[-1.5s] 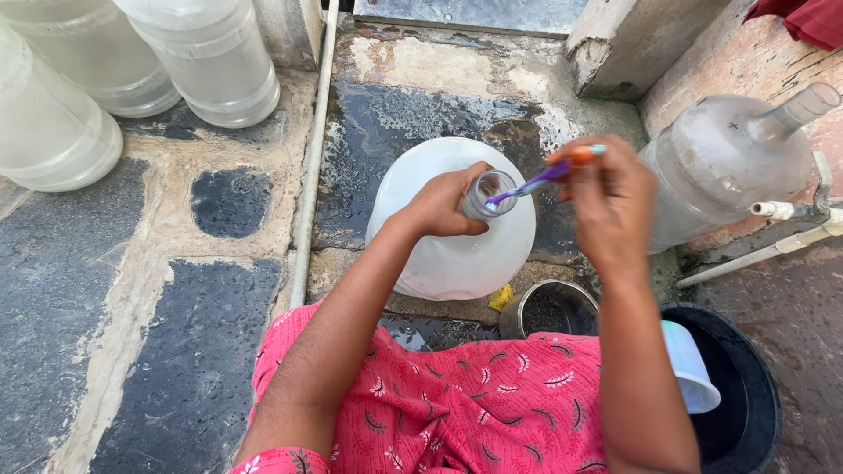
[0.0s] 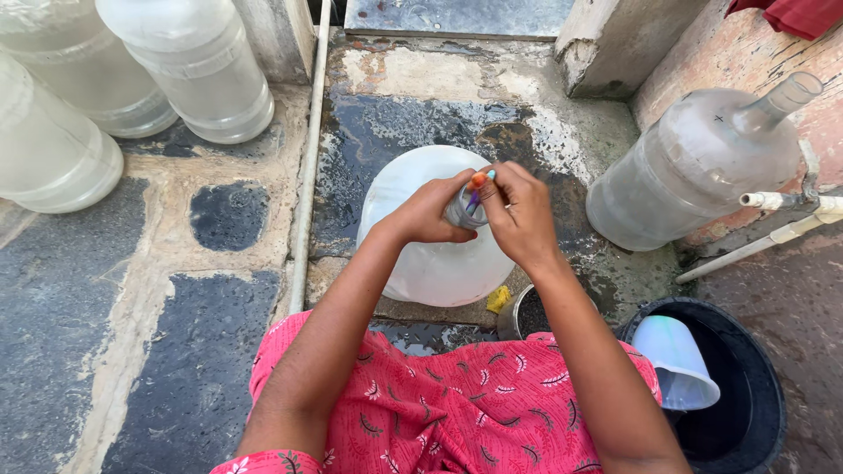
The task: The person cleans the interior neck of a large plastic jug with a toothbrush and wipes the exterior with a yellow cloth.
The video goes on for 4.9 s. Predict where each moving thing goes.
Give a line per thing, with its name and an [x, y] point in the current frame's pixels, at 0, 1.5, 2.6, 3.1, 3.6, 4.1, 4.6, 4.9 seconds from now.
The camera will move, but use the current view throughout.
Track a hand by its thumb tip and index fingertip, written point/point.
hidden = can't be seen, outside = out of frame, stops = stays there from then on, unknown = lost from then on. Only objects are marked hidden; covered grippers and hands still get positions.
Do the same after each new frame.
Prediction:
purple and teal toothbrush: [477, 195] [505, 190] [517, 183] [504, 184] [488, 188] [486, 193] [495, 192] [508, 190]
right hand: [478, 170]/[477, 181] [520, 167]/[504, 180] [539, 153]/[525, 168] [524, 158]/[513, 167] [497, 160]/[491, 169] [498, 168]/[491, 172] [506, 172]/[499, 179] [528, 169]/[515, 173]

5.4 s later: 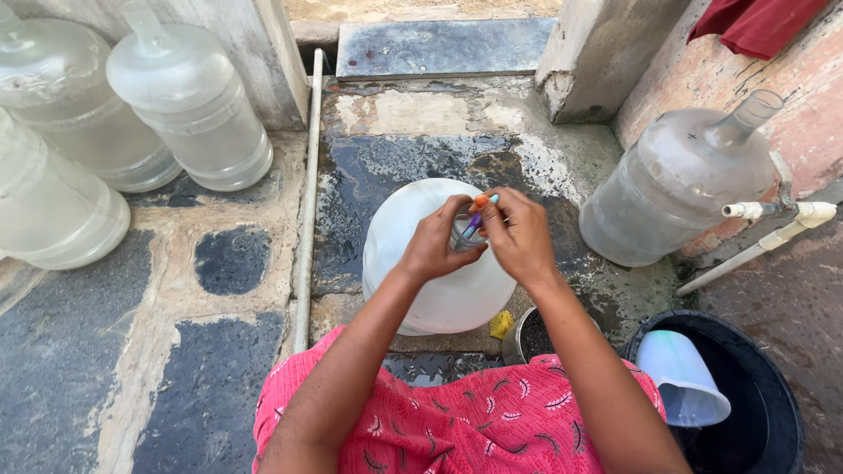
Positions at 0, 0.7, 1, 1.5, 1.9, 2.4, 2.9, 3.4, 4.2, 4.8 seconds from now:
purple and teal toothbrush: [477, 219] [492, 215] [476, 219] [507, 211] [496, 209] [476, 217] [473, 219] [493, 217] [480, 218] [480, 216]
left hand: [484, 250]/[472, 201] [480, 265]/[483, 214] [478, 263]/[480, 214] [477, 260]/[480, 216] [476, 260]/[479, 217] [476, 259]/[478, 214] [491, 252]/[470, 194] [490, 248]/[476, 206] [483, 248]/[475, 199] [477, 264]/[484, 206]
right hand: [483, 199]/[476, 205] [506, 192]/[498, 198] [491, 198]/[482, 205] [523, 187]/[512, 197] [510, 184]/[499, 195] [482, 191]/[477, 202] [482, 198]/[478, 205] [509, 196]/[501, 207] [487, 193]/[482, 202] [488, 189]/[481, 196]

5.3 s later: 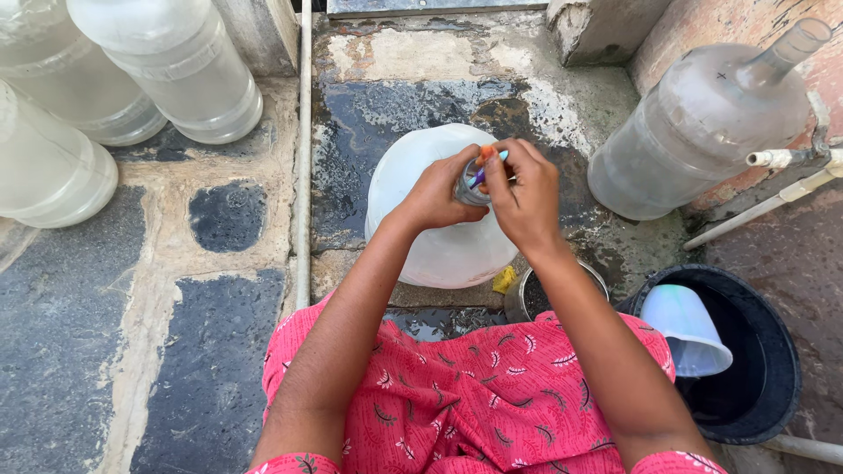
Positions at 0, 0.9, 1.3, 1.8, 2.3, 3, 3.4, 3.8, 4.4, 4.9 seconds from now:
purple and teal toothbrush: [482, 172] [544, 147] [506, 158] [497, 163] [480, 171] [487, 169] [483, 174] [520, 173] [517, 167] [539, 166]
right hand: [494, 145]/[485, 152] [586, 116]/[567, 122] [534, 128]/[522, 136] [514, 130]/[505, 141] [490, 143]/[482, 155] [499, 143]/[492, 157] [493, 151]/[487, 161] [541, 152]/[527, 161] [536, 139]/[524, 153] [571, 133]/[550, 150]

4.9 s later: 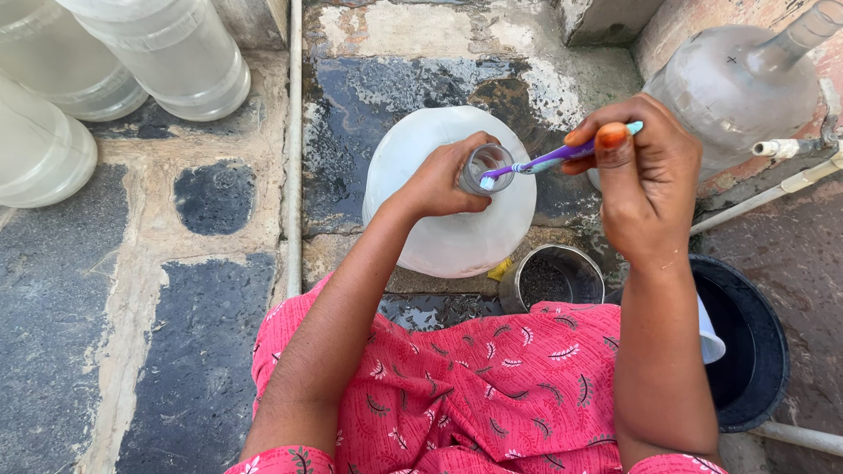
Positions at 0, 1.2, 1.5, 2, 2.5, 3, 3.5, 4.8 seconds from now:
purple and teal toothbrush: [556, 157] [560, 157] [489, 170] [499, 171] [549, 159] [541, 155] [528, 163] [510, 165]
right hand: [595, 122]/[568, 139] [605, 127]/[584, 139] [503, 150]/[497, 148] [517, 148]/[510, 153] [583, 125]/[567, 142] [578, 124]/[556, 138] [552, 138]/[538, 145] [522, 140]/[516, 147]

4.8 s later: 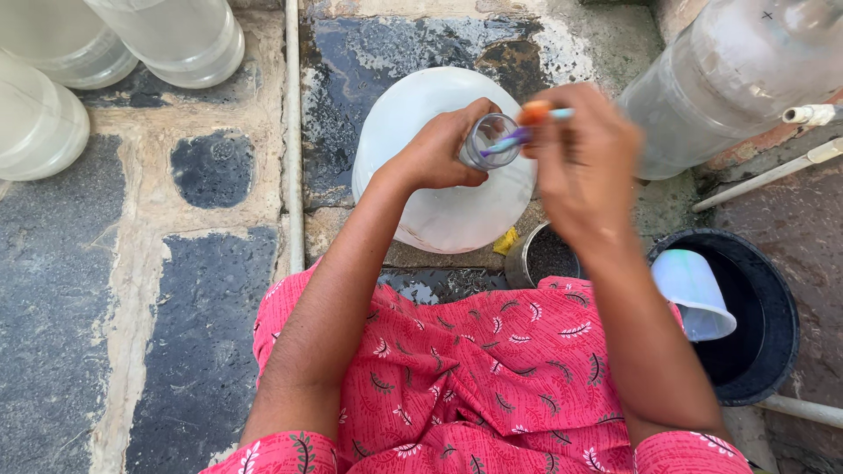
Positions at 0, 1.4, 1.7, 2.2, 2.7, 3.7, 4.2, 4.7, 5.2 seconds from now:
purple and teal toothbrush: [519, 134] [505, 125] [510, 136] [512, 131] [514, 126] [481, 158] [502, 155] [512, 160] [526, 162]
left hand: [484, 179]/[497, 123] [479, 182]/[492, 128] [477, 192]/[501, 137] [476, 199]/[496, 164] [510, 178]/[497, 106] [476, 200]/[494, 154] [472, 190]/[493, 135] stops
right hand: [533, 106]/[526, 114] [522, 102]/[508, 109] [512, 103]/[508, 123] [483, 167]/[490, 154] [538, 88]/[519, 113] [485, 147]/[498, 147] [516, 133]/[511, 139] [536, 135]/[528, 149] [553, 142]/[548, 150]

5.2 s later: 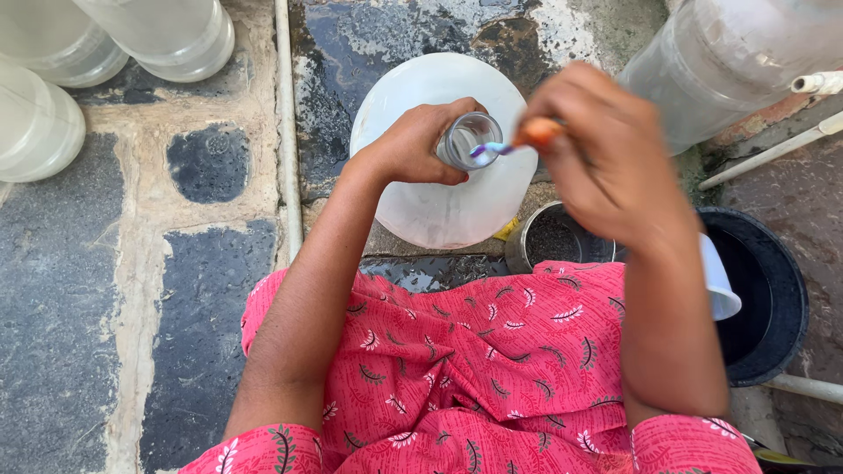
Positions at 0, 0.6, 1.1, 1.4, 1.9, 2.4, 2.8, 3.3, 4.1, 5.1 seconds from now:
purple and teal toothbrush: [508, 146] [492, 139] [505, 126] [511, 119] [500, 132] [485, 147] [493, 140] [541, 123] [486, 135] [499, 125]
left hand: [462, 181]/[485, 120] [470, 181]/[485, 121] [490, 172]/[481, 90] [481, 170]/[486, 102] [458, 188]/[490, 123] [459, 184]/[488, 126] [486, 173]/[486, 80] [465, 183]/[486, 105] [462, 184]/[476, 118] [464, 177]/[475, 112]
right hand: [535, 124]/[531, 133] [517, 123]/[513, 123] [525, 91]/[522, 106] [528, 77]/[515, 99] [516, 94]/[516, 111] [495, 119]/[497, 122] [496, 118]/[503, 117] [573, 83]/[556, 111] [502, 95]/[495, 113] [529, 99]/[517, 104]

